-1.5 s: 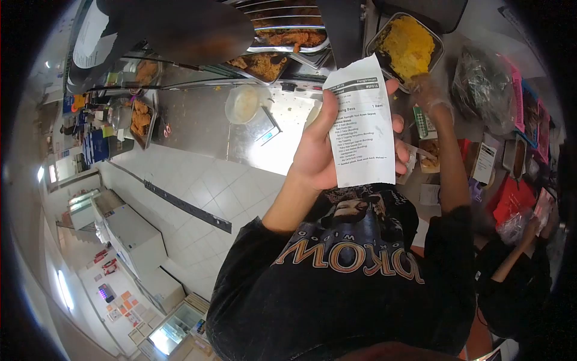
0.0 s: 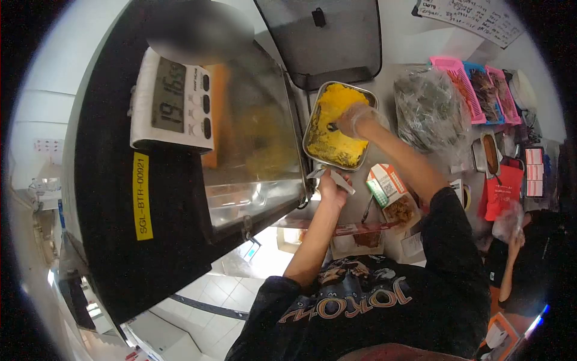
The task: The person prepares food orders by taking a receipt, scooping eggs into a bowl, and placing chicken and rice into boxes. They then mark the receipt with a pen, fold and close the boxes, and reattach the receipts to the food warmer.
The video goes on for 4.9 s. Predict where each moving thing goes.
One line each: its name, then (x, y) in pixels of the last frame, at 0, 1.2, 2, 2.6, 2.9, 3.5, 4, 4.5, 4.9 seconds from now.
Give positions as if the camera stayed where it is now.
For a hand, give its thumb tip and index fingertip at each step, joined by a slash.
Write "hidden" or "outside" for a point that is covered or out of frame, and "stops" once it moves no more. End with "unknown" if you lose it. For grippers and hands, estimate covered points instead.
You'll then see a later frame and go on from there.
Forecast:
white paper receipt: (337, 179) (345, 177) (345, 181) (349, 176) (348, 176) (336, 197) (307, 274) (314, 254) (354, 188)
black serving scoop: (334, 126) (340, 122) (352, 135) (335, 153) (339, 160) (369, 159) (373, 249) (380, 240) (341, 113)
left hand: (327, 168)/(334, 166) (329, 164)/(343, 163) (330, 168)/(343, 169) (332, 162)/(345, 159) (332, 162)/(344, 157) (317, 183)/(334, 181) (299, 264)/(313, 255) (308, 245)/(323, 236) (341, 173)/(352, 170)
right hand: (349, 129)/(351, 122) (348, 134)/(337, 120) (348, 140)/(350, 135) (351, 164)/(339, 148) (354, 169)/(344, 154) (367, 149)/(364, 158) (371, 259)/(376, 242) (382, 250)/(386, 229) (353, 126)/(348, 108)

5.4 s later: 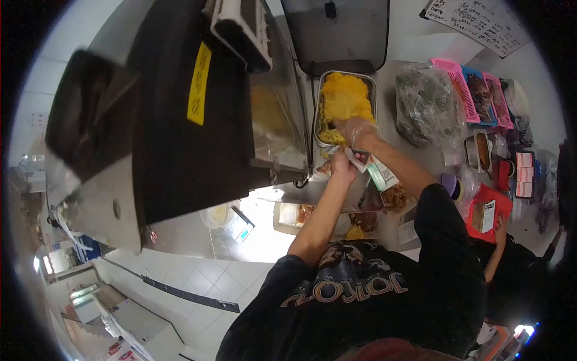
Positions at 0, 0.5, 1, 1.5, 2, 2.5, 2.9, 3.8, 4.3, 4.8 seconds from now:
white paper receipt: (352, 158) (351, 161) (350, 161) (349, 160) (349, 159) (348, 165) (267, 247) (243, 260) (219, 302) (227, 304)
black serving scoop: (332, 125) (349, 132) (341, 130) (341, 137) (342, 141) (361, 129) (346, 211) (295, 229) (348, 136) (316, 166)
left hand: (341, 144)/(351, 142) (342, 148)/(349, 148) (340, 146)/(348, 148) (338, 145)/(347, 146) (338, 145)/(346, 147) (340, 150)/(347, 150) (262, 243)/(269, 224) (227, 256)/(242, 239) (183, 299)/(210, 273) (186, 303)/(218, 272)
right hand: (351, 136)/(338, 120) (349, 133)/(347, 131) (353, 140)/(343, 125) (354, 142)/(347, 130) (359, 151)/(349, 137) (363, 123)/(360, 129) (352, 217)/(348, 207) (309, 233)/(302, 216) (358, 142)/(360, 119) (373, 192)/(374, 188)

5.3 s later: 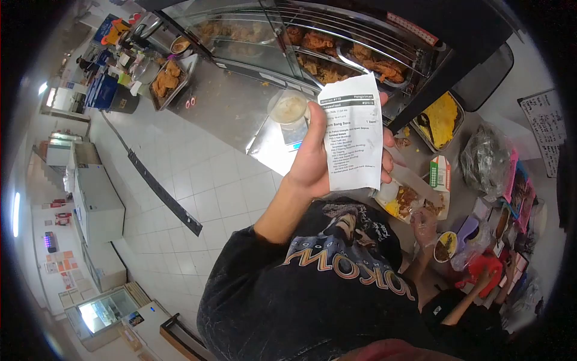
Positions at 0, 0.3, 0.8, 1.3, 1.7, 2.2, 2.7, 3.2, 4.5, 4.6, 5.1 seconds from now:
white paper receipt: (352, 134) (332, 134) (318, 131) (319, 131) (332, 129) (348, 125) (340, 127) (327, 124) (342, 177) (341, 179) (333, 174)
left hand: (303, 99)/(380, 98) (290, 101)/(366, 100) (281, 100)/(356, 100) (283, 100)/(355, 98) (292, 98)/(362, 97) (306, 94)/(373, 95) (304, 94)/(371, 98) (310, 96)/(362, 107) (333, 187)/(336, 174) (335, 187)/(334, 171) (339, 190)/(326, 164)
right hand: (417, 211)/(415, 215) (403, 220)/(404, 221) (389, 207)/(390, 208) (393, 216)/(392, 219) (398, 225)/(396, 229) (408, 220)/(404, 226) (409, 225)/(406, 232) (394, 231)/(391, 237) (429, 173)/(428, 170) (423, 172)/(421, 168) (410, 164)/(410, 159)

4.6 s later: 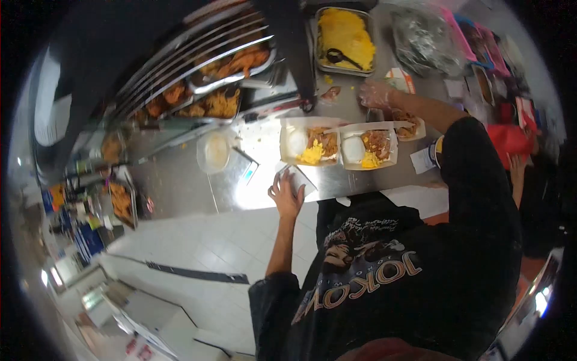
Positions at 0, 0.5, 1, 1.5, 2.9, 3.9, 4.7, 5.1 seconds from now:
left hand: (304, 186)/(291, 174) (308, 187)/(280, 174) (307, 186)/(283, 173) (302, 190)/(288, 174) (309, 194)/(296, 177) stops
right hand: (374, 102)/(370, 99) (355, 106)/(352, 100) (369, 102)/(363, 94) (311, 189)/(309, 189) (312, 188)/(311, 188) (313, 190)/(313, 191) (316, 192)/(316, 193) (319, 190)/(319, 191)

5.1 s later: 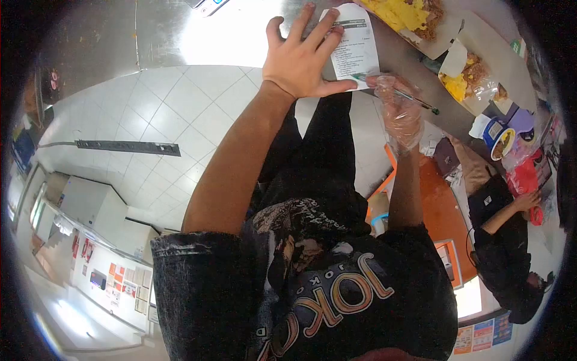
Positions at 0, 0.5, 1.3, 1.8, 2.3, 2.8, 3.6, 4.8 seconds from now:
green-tipped pen: (395, 93) (355, 31) (307, 24) (307, 24) (307, 24) (307, 24) (299, 13) (281, 9)
red-lidded cardboard meal box: (470, 77) (470, 77) (470, 77) (470, 77) (468, 80) (481, 117) (462, 97) (473, 99)
left hand: (351, 82)/(334, 30) (358, 85)/(348, 28) (307, 48)/outside unknown
right hand: (382, 80)/(374, 79) (367, 73)/(361, 38) (467, 126)/(458, 123) (483, 98)/(466, 108) (469, 85)/(454, 91) (513, 119)/(493, 101) (482, 84)/(475, 71) (491, 99)/(489, 92)

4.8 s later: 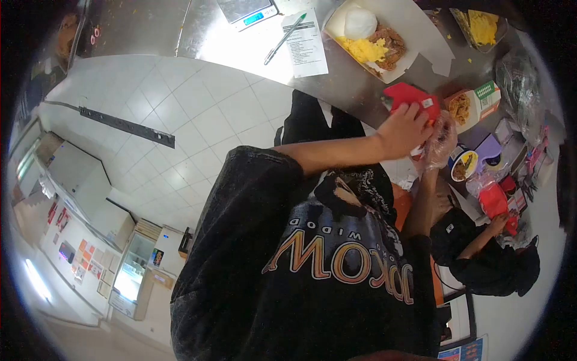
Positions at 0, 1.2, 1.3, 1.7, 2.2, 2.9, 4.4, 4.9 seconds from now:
red-lidded cardboard meal box: (413, 113) (408, 170) (408, 170) (408, 170) (456, 160) (467, 160) (456, 154) (446, 149)
left hand: (412, 138)/(423, 126) (386, 130)/(394, 123) (358, 91)/(364, 79) (195, 2)/(195, 1) (386, 88)/(385, 66) (437, 123)/(444, 112) (436, 110)/(434, 102) (428, 105)/(425, 96)
right hand: (440, 118)/(440, 114) (456, 204)/(458, 180) (470, 221)/(473, 196) (433, 164)/(433, 157) (422, 161)/(421, 160) (434, 144)/(449, 140) (456, 140)/(459, 139) (438, 143)/(441, 138)

